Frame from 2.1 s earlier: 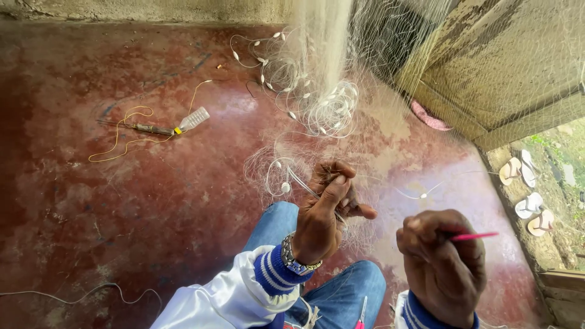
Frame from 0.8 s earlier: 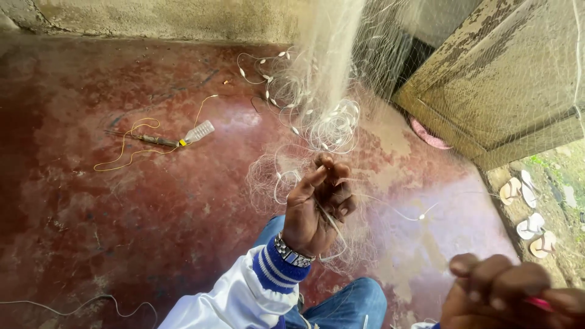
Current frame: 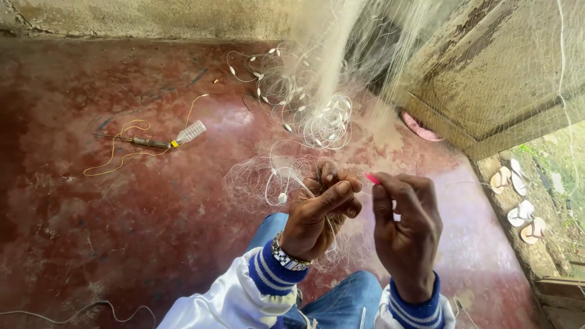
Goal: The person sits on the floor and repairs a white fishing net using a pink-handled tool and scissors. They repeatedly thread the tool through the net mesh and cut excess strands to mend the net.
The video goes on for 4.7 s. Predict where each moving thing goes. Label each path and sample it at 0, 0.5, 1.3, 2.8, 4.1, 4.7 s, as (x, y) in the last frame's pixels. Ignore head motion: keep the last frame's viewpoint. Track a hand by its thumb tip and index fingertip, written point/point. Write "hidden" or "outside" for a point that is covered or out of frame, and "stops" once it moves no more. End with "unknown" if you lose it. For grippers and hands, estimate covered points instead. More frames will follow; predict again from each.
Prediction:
pink netting needle: (375, 180) (410, 234) (355, 286) (445, 201) (366, 202) (361, 193)
left hand: (348, 187)/(329, 181) (355, 186)/(337, 181) (338, 181)/(323, 177) (349, 173)/(330, 169) (339, 195)/(324, 177) (325, 195)/(314, 177)
right hand: (379, 189)/(375, 177) (410, 241)/(412, 221) (358, 295)/(347, 281) (461, 220)/(453, 195) (365, 210)/(374, 185) (371, 199)/(371, 181)

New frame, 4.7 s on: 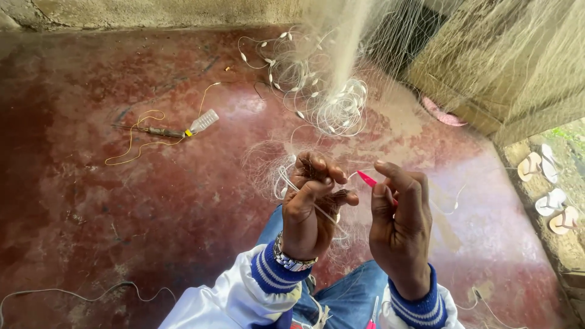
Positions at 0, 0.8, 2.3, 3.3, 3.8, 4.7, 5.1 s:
pink netting needle: (370, 182) (405, 237) (369, 167) (521, 294) (395, 227) (339, 191) (465, 220)
left hand: (332, 183)/(320, 165) (373, 180)/(339, 164) (336, 173)/(322, 169) (343, 178)/(320, 164) (332, 170)/(316, 165) (342, 181)/(327, 165) (347, 186)/(326, 170)
right hand: (380, 188)/(380, 169) (396, 249)/(390, 228) (371, 167)/(372, 161) (554, 296)/(527, 298) (399, 235)/(379, 229) (346, 196)/(344, 178) (466, 211)/(466, 213)

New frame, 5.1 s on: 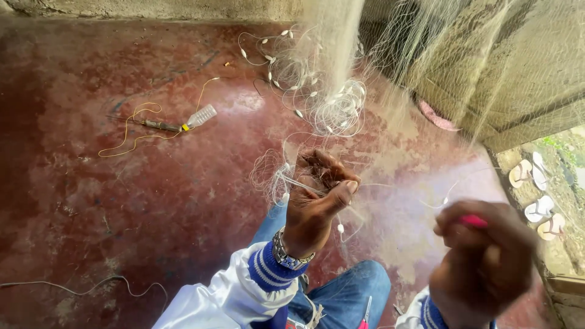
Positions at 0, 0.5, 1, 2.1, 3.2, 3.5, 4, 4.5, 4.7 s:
pink netting needle: (473, 221) (410, 206) (432, 212) (337, 179) (346, 206) stops
pink-handled scissors: (366, 316) (366, 316) (366, 316) (369, 319) (405, 211) stops
white fishing net with floats: (324, 137) (324, 138) (323, 137) (346, 132) (330, 135) stops
left hand: (353, 184)/(332, 168) (355, 186)/(333, 167) (360, 184)/(348, 166) (319, 163)/(325, 159) (332, 184)/(340, 182) (330, 182)/(339, 180) (332, 183)/(341, 182) (333, 183)/(338, 180) (331, 181)/(335, 179)
right hand: (474, 212)/(474, 214) (391, 208)/(392, 189) (404, 209)/(427, 194) (361, 320)/(368, 320) (387, 200)/(382, 189) (390, 199)/(384, 187) (386, 197)/(390, 187) (382, 195)/(382, 185) (388, 196)/(389, 184)

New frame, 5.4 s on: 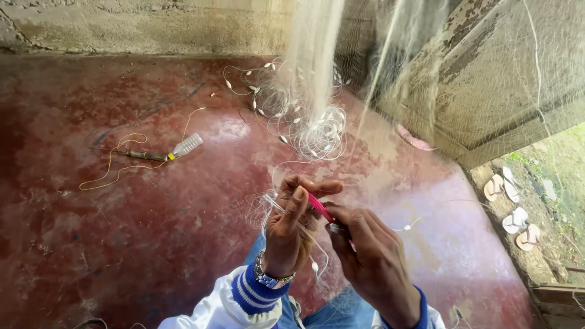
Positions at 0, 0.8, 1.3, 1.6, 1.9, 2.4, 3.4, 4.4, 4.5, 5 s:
pink netting needle: (317, 206) (424, 157) (573, 210) (565, 205) (551, 219) (538, 225) (465, 207) (440, 196) (435, 194) (509, 258)
pink-handled scissors: (340, 229) (393, 195) (493, 218) (486, 231) (478, 245) (467, 255) (422, 248) (408, 238) (403, 237) (464, 277)
white fishing net with floats: (307, 157) (304, 123) (324, 120) (310, 122) (317, 110) (333, 109) (336, 92) (321, 88) (318, 88) (307, 90)
left hand: (303, 193)/(307, 187) (296, 135)/(307, 142) (322, 132)/(330, 130) (287, 142)/(295, 130) (339, 154)/(389, 167) (357, 122)/(366, 124) (347, 86)/(355, 89) (335, 95)/(338, 98) (334, 95)/(322, 96) (299, 98)/(290, 100)
right hand: (331, 228)/(326, 209) (402, 162)/(393, 165) (562, 198)/(533, 194) (550, 195)/(514, 201) (525, 209)/(503, 207) (507, 217)/(488, 208) (446, 206)/(433, 194) (426, 197)/(412, 182) (420, 196)/(407, 182) (515, 265)/(495, 252)

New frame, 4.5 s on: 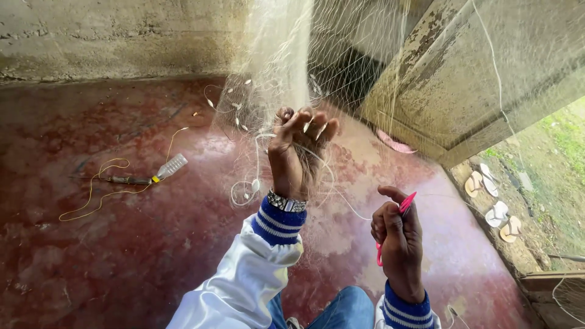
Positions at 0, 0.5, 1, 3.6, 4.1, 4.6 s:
pink netting needle: (407, 203) (480, 257) (337, 317) hidden hidden hidden
pink-handled scissors: (381, 247) (442, 279) (344, 328) hidden hidden hidden
white fishing net with floats: (288, 111) (276, 115) (245, 124) (321, 60) (315, 48) (301, 85)
left hand: (304, 117)/(292, 119) (269, 123)/(261, 125) (226, 125)/(216, 127) (317, 82)/(313, 80) (312, 76)/(308, 72) (300, 109)/(296, 104)
right hand: (393, 205)/(381, 192) (485, 264)/(469, 253) (336, 325)/(341, 323) unknown

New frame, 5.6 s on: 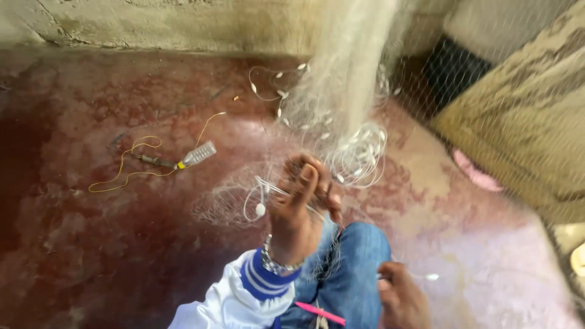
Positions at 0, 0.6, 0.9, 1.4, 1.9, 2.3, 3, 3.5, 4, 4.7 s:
pink-handled scissors: (382, 278) (411, 235) (405, 231) (405, 232) (408, 231) (410, 233) (381, 239) (380, 238) (385, 247) (357, 285)
white fishing net with floats: (315, 133) (309, 152) (309, 153) (324, 158) (336, 161) (326, 156) (322, 149) (320, 152) (327, 150) (302, 140)
left hand: (310, 171)/(316, 170) (319, 189)/(330, 201) (316, 198)/(326, 208) (319, 210)/(335, 215) (327, 206)/(334, 216) (310, 202)/(318, 205) (299, 178)/(310, 184) (306, 185)/(316, 181) (307, 179)/(317, 184) (240, 177)/(257, 182)
right hand: (384, 283)/(381, 273) (391, 221)/(390, 215) (380, 215)/(387, 202) (381, 220)/(388, 200) (386, 216)/(390, 193) (384, 216)/(386, 203) (366, 216)/(367, 199) (360, 210)/(367, 191) (374, 210)/(376, 191) (321, 287)/(320, 282)

